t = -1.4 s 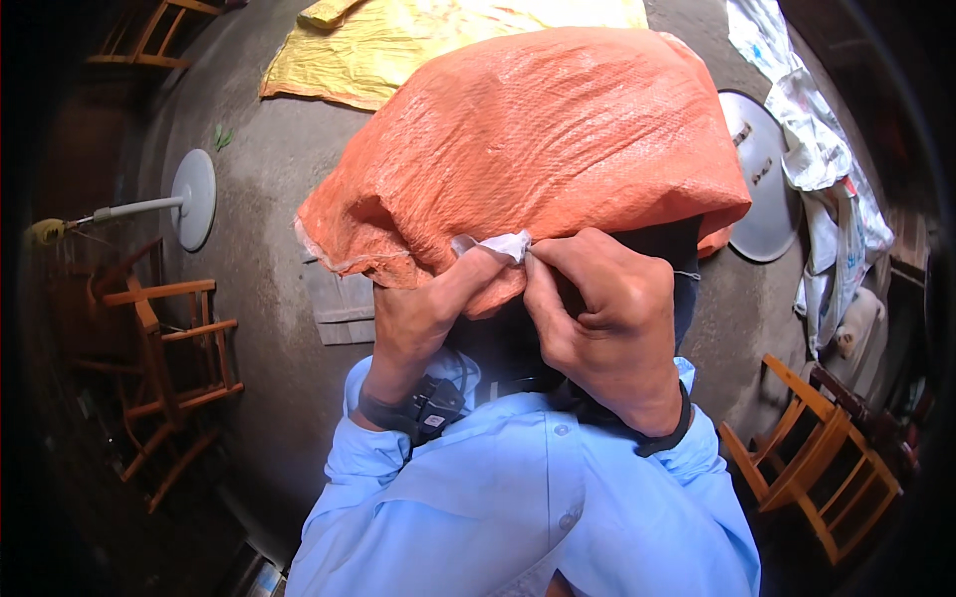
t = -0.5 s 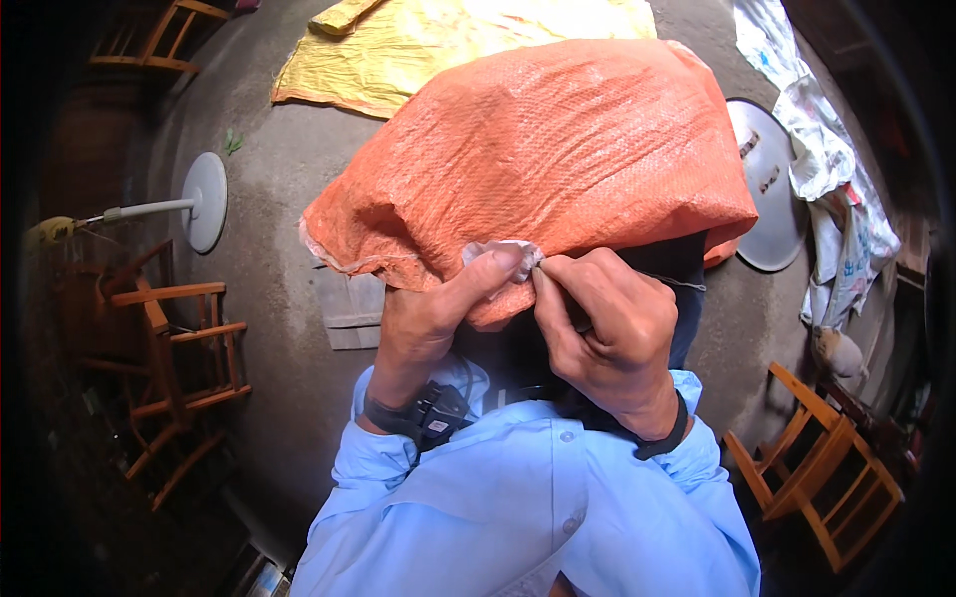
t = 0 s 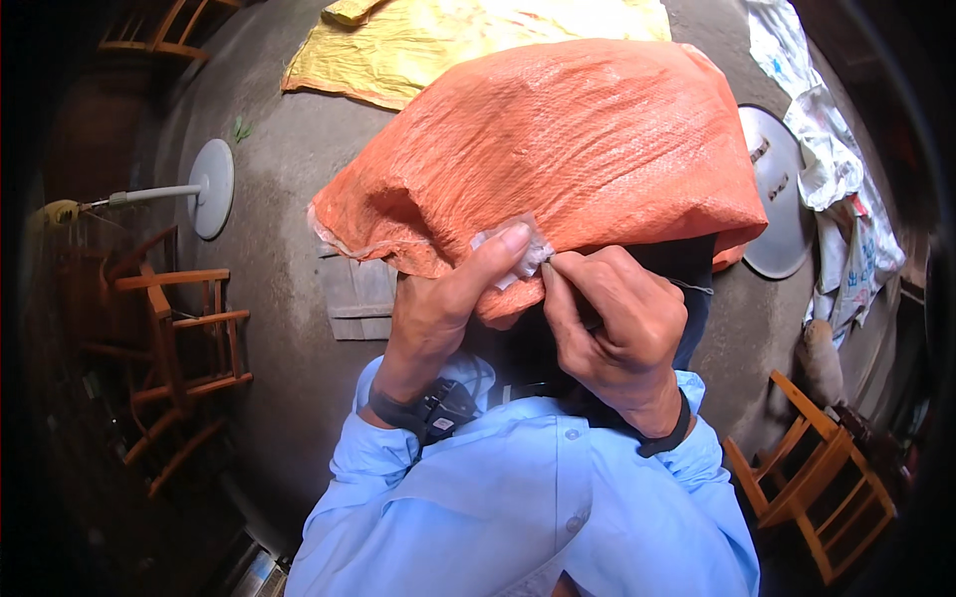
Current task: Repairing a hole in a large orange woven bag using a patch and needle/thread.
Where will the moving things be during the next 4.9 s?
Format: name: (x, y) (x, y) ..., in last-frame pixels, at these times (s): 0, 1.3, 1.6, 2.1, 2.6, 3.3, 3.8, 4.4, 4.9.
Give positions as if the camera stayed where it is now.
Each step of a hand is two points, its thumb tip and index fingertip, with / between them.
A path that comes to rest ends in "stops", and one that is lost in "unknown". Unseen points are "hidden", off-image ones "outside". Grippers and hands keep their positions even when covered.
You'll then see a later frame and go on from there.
orange woven bag: (553, 158) (537, 163) (543, 163) (541, 162) (536, 164) (532, 169) (535, 170) (525, 169) (513, 166)
white fabric patch: (517, 251) (523, 255) (527, 258) (526, 256) (523, 261) (511, 293) (514, 317) (525, 281) (532, 271)
sewing needle with thread: (548, 258) (556, 263) (558, 262) (560, 274) hidden hidden hidden (572, 278) (565, 253)
left hand: (512, 233)/(522, 220) (516, 237)/(532, 222) (520, 241)/(530, 222) (518, 236)/(528, 220) (536, 251)/(531, 225) (464, 236)/(478, 225) (448, 227)/(478, 215) (452, 221)/(475, 198) (497, 264)/(498, 220)
right hand: (557, 270)/(564, 263) (563, 272)/(568, 255) (571, 274)/(569, 259) (581, 286)/(578, 273) (556, 268)/(563, 246) (565, 311)/(554, 296) (569, 349)/(555, 313) (592, 282)/(580, 265) (584, 262)/(576, 247)

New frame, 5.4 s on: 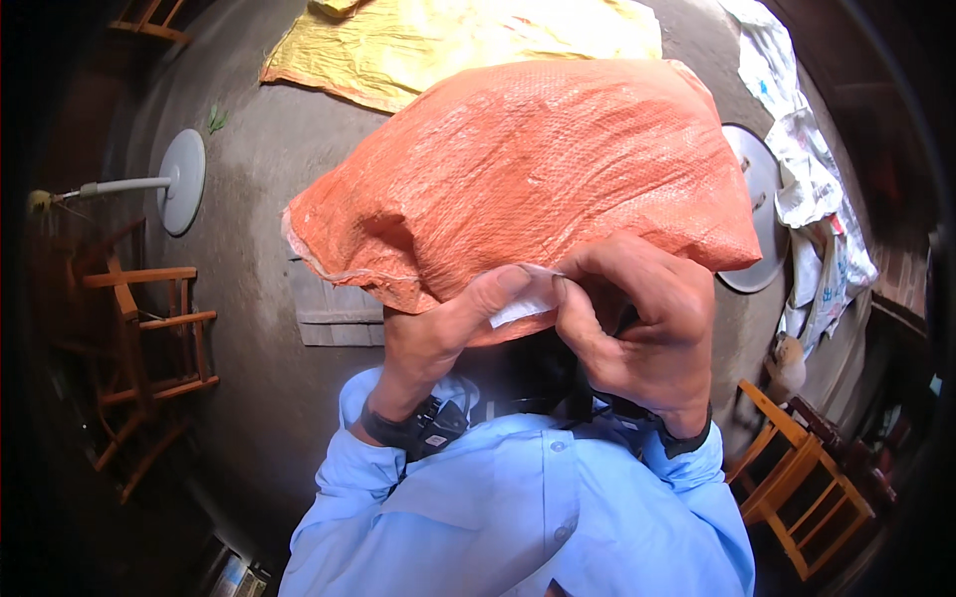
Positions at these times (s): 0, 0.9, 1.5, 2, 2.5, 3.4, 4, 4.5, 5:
orange woven bag: (538, 179) (538, 174) (555, 167) (558, 166) (561, 168) (579, 176) (571, 193) stops
white fabric patch: (524, 296) (523, 289) (517, 284) (505, 273) (506, 274) (504, 281) (522, 279) stops
sewing needle with thread: (556, 273) (551, 254) (536, 250) (530, 252) (528, 258) (526, 263) (571, 303) stops
left hand: (516, 276)/(519, 246) (510, 264)/(503, 226) (498, 261)/(486, 220) (520, 279)/(514, 236) (517, 272)/(512, 235) (521, 270)/(512, 235) (525, 272)/(520, 248) stops
right hand: (574, 285)/(579, 275) (568, 264)/(573, 258) (561, 259)/(567, 255) (560, 261)/(570, 258) (558, 264)/(568, 259) (562, 268)/(568, 263) (587, 326)/(593, 315) (583, 321)/(590, 309) (582, 317)/(588, 308)

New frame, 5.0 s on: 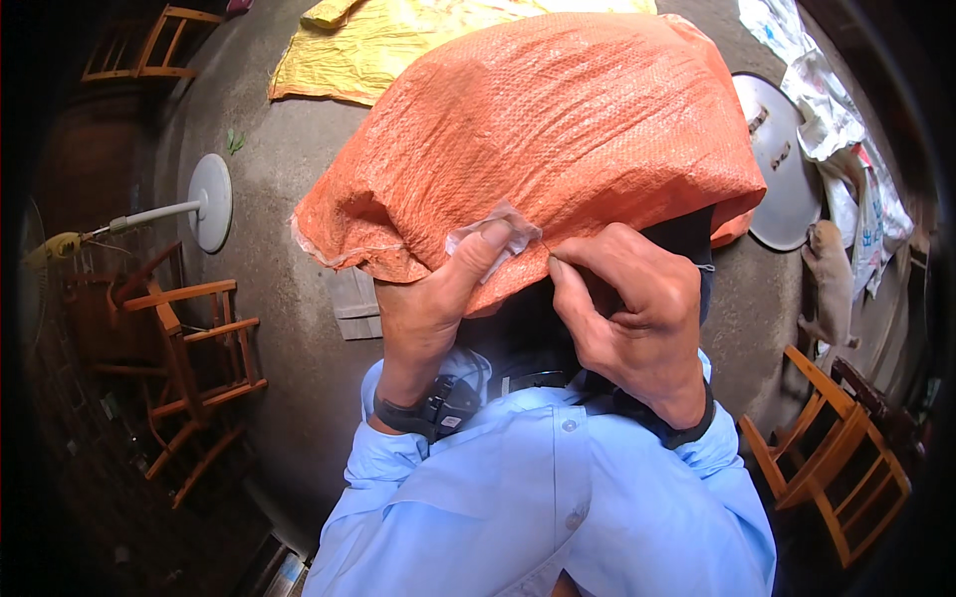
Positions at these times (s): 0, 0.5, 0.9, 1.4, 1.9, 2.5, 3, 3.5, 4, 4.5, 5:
orange woven bag: (541, 142) (540, 142) (537, 141) (525, 139) (520, 141) (521, 141) (521, 143) (524, 141) (522, 143) (532, 142) (520, 142)
right hand: (568, 270)/(569, 257) (563, 268)/(563, 254) (560, 267)/(560, 255) (560, 270)/(557, 251) (557, 262)/(554, 246) (552, 265)/(553, 242) (562, 262)/(556, 249) (563, 268)/(554, 247) (557, 268)/(551, 248) (547, 268)/(549, 259) (554, 257)/(547, 237)

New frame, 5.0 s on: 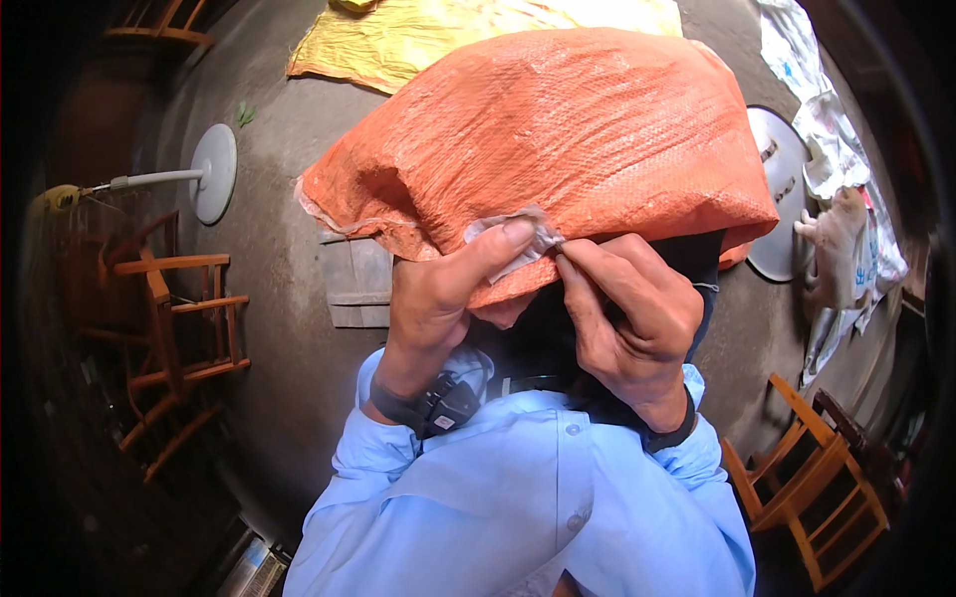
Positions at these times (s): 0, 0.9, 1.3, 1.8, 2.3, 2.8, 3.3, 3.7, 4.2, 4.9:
orange woven bag: (553, 146) (537, 147) (533, 149) (532, 150) (533, 151) (531, 151) (529, 151) (530, 153) (543, 155) (554, 152)
left hand: (511, 238)/(526, 220) (518, 224)/(533, 188) (519, 228)/(534, 191) (528, 227)/(544, 199) (517, 236)/(536, 211) (517, 236)/(539, 212) (521, 234)/(533, 198) (522, 245)/(546, 224) (522, 246)/(513, 211) (519, 238)/(503, 200)

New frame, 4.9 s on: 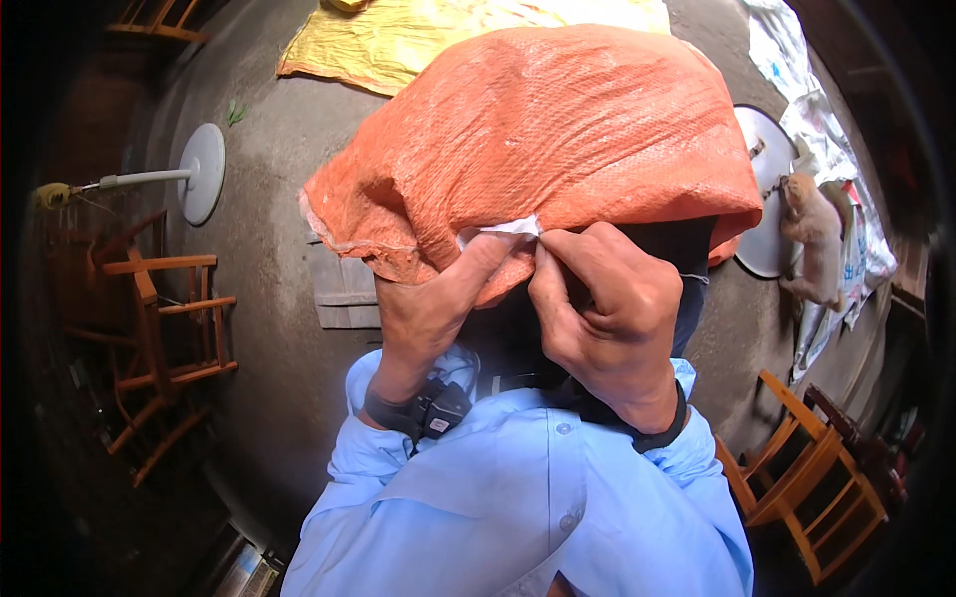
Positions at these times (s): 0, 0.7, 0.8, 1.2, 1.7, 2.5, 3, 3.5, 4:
white fabric patch: (503, 230) (508, 241) (506, 241) (505, 246) (513, 251) stops
sewing needle with thread: (538, 237) (549, 252) (539, 245) (523, 215) (556, 255) (545, 246) (547, 251) stops
left hand: (509, 231)/(493, 194) (507, 235)/(505, 206) (509, 239)/(505, 204) (516, 243)/(511, 197) (518, 226)/(501, 183) (507, 214)/(507, 195) (507, 216)/(513, 210) (509, 211)/(516, 212) (512, 215)/(521, 207)
right hand: (554, 257)/(551, 242) (575, 278)/(592, 258) (562, 248)/(574, 230) (543, 224)/(557, 217) (562, 213)/(565, 206) (559, 263)/(569, 252) (563, 266)/(566, 247) stops

